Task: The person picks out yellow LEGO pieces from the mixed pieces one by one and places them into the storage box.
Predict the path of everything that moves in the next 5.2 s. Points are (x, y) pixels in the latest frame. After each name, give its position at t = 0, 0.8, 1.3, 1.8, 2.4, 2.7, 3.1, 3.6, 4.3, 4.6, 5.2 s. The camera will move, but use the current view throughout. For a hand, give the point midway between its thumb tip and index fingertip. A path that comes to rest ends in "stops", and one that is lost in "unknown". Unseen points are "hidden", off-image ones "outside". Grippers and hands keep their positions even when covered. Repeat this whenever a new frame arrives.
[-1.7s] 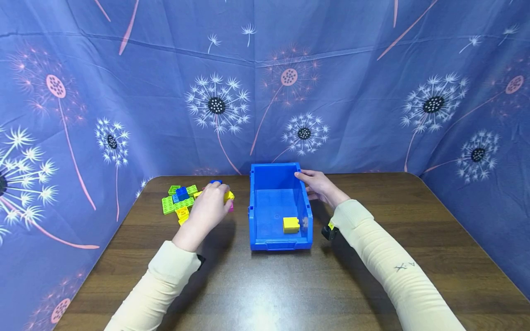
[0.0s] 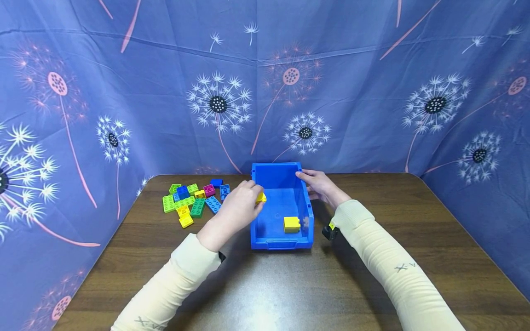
small yellow LEGO brick: (262, 198) (271, 204) (277, 207) (280, 212) (279, 215) hidden hidden hidden hidden hidden hidden
left hand: (269, 200) (277, 207) (284, 210) (288, 213) (287, 214) (289, 217) (289, 221) (289, 223) (291, 226) (292, 227) (297, 227)

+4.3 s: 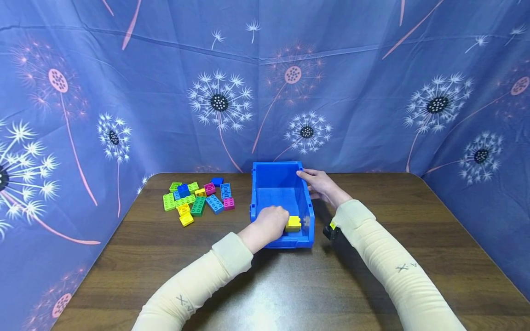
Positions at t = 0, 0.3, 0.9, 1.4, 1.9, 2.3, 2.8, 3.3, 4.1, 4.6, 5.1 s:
left hand: (292, 225) (293, 226) (297, 226) (298, 223) (301, 222) (300, 221) (291, 218) (282, 213) (255, 201) (237, 196) (221, 191)

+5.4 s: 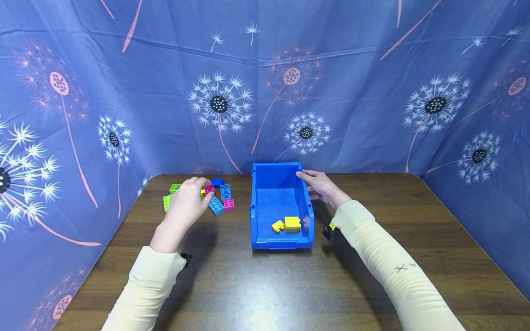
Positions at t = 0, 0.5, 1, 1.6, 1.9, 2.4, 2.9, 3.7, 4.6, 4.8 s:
left hand: (215, 191) (203, 191) (193, 197) (189, 207) (190, 214) (194, 219) (192, 224) (194, 223) stops

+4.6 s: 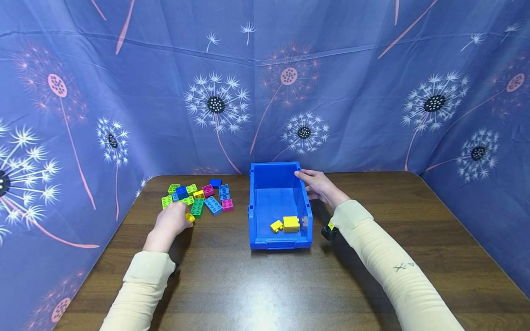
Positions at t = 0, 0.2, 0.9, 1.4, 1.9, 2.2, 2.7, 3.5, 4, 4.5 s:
square yellow LEGO brick: (190, 218) (190, 216) (195, 209) (200, 204) (206, 200) (210, 197) (220, 194) (234, 191) (247, 191) (259, 193)
left hand: (192, 224) (193, 222) (200, 212) (206, 206) (212, 202) (216, 200) (226, 195) (242, 193) (256, 193) (268, 195)

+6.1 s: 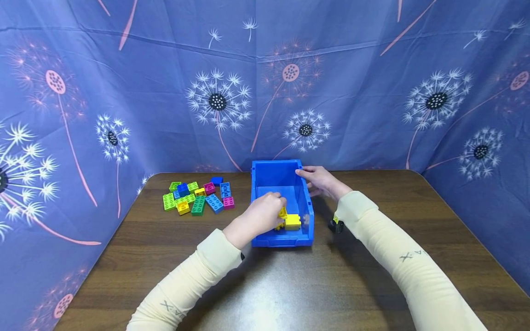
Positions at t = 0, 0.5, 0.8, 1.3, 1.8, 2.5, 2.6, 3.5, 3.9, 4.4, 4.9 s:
square yellow LEGO brick: (282, 212) (288, 221) (290, 223) (287, 223) (290, 225) (295, 225) (295, 226) (294, 228) (292, 228) (292, 229) hidden
left hand: (291, 217) (296, 223) (298, 226) (295, 228) (299, 229) (303, 229) stops

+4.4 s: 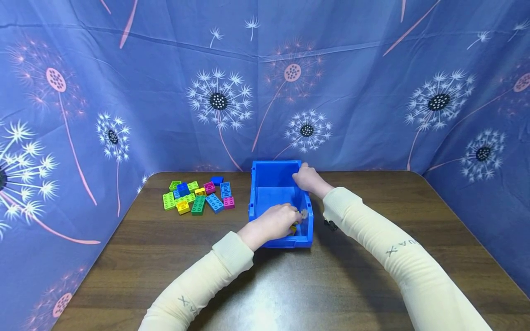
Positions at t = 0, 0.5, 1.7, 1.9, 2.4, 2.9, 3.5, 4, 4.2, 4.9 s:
left hand: (304, 229) (307, 229) (306, 230) (305, 227) (296, 221) (288, 218) (276, 212) (266, 207) (262, 205) (249, 200)

